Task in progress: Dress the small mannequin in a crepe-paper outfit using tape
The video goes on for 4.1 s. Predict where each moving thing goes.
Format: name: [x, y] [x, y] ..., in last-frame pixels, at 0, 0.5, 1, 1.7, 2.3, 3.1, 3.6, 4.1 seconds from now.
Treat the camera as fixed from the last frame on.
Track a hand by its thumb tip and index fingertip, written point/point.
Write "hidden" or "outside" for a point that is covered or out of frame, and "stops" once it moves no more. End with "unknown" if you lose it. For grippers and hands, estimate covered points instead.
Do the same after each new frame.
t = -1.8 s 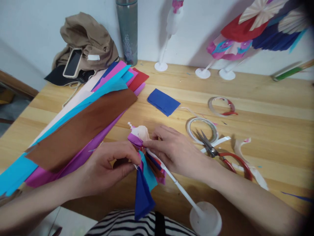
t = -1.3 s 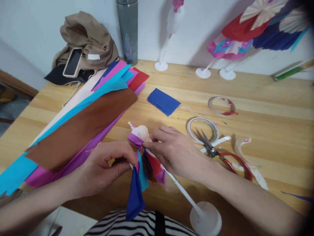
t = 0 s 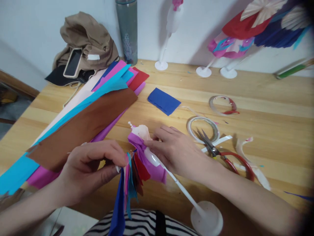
multicolored crepe-paper skirt: [127, 186] [129, 189] [135, 189] [161, 168] [157, 170] [154, 170] [158, 165] [158, 164]
small white mannequin with purple and cream paper bodice: [148, 150] [147, 150] [148, 150] [139, 135] [139, 135] [139, 135] [139, 135] [142, 141]
left hand: [125, 168]/[126, 170] [130, 168]/[131, 172] [135, 164]/[135, 166] [156, 159]/[172, 156] [154, 164]/[173, 164] [146, 152]/[156, 152] [127, 152]/[131, 156] [137, 146]/[147, 147]
right hand: [154, 146]/[148, 149] [150, 149]/[144, 147] [155, 140]/[148, 144] [160, 152]/[160, 151] [166, 147]/[166, 161] [162, 157]/[163, 173] [169, 147]/[173, 158] [169, 145]/[176, 156]

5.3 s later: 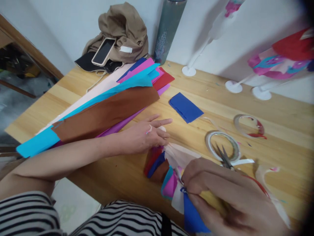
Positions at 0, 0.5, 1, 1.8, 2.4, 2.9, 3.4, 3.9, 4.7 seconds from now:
multicolored crepe-paper skirt: [173, 182] [178, 189] [185, 199] [174, 156] [170, 157] stops
small white mannequin with purple and cream paper bodice: [168, 149] [166, 152] [164, 149] [160, 136] stops
left hand: [159, 141]/[165, 151] [156, 141]/[176, 145] [154, 185]/[170, 165] [159, 152]/[153, 156] [156, 151]/[152, 157] [158, 152]/[154, 159] [155, 153]/[154, 160] [156, 152]/[153, 162] [153, 155]/[149, 158]

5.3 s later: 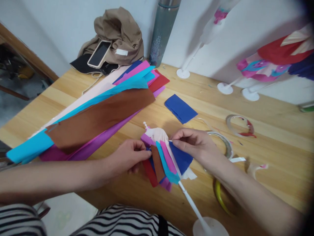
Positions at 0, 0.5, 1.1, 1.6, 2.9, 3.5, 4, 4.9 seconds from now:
small white mannequin with purple and cream paper bodice: [156, 138] [156, 138] [156, 138] [156, 138] [160, 137] [161, 140] [161, 141] [161, 144]
left hand: [152, 154]/[144, 158] [156, 156]/[146, 158] [155, 150]/[147, 158] [147, 152]/[145, 163] [142, 140]/[164, 134] [151, 135]/[171, 138] unknown
right hand: [169, 143]/[173, 145] [165, 143]/[171, 146] [165, 142]/[171, 145] [165, 141]/[171, 145] [166, 141]/[171, 144] [168, 143]/[172, 148] [168, 143]/[170, 147] [172, 151]/[170, 158]

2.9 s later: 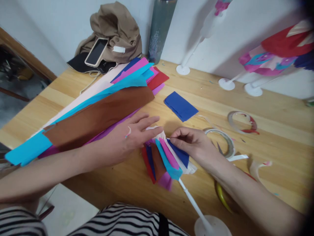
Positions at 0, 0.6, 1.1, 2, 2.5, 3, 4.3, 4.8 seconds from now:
multicolored crepe-paper skirt: [165, 159] [165, 159] [166, 159] [163, 165] [159, 167] [158, 172] [155, 173] [152, 176]
small white mannequin with purple and cream paper bodice: [159, 136] [160, 139] [161, 140] [161, 142] [161, 145] [161, 147] [162, 151] [160, 152]
left hand: [141, 139]/[163, 132] [150, 134]/[171, 137] unknown
right hand: [165, 140]/[171, 143] [168, 141]/[171, 146] [167, 142]/[170, 146] [171, 150]/[169, 157] [172, 163]/[165, 171] [172, 173]/[165, 180] [172, 179]/[163, 187] [167, 190]/[157, 192]

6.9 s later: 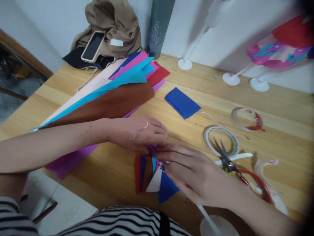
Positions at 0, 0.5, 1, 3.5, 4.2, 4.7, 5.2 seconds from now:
multicolored crepe-paper skirt: [156, 176] [158, 182] [163, 167] stops
small white mannequin with purple and cream paper bodice: [155, 150] [160, 153] [162, 145] hidden [165, 142] stops
left hand: [153, 150]/[159, 152] [161, 149]/[151, 154] [156, 145]/[149, 153] unknown
right hand: [168, 169]/[160, 172] [173, 179]/[166, 187] [169, 144]/[172, 151] [168, 141]/[168, 146] [165, 139]/[165, 144] [164, 140]/[169, 142] [164, 140]/[171, 144]

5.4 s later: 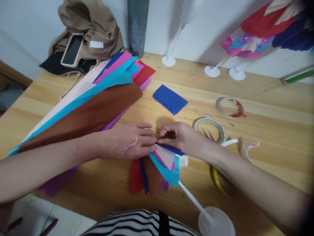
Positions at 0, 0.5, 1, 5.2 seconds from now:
multicolored crepe-paper skirt: [158, 165] [158, 165] hidden [152, 171]
right hand: [157, 139]/[162, 143] [155, 142]/[164, 142] [160, 137]/[164, 137] [155, 167]/[156, 163]

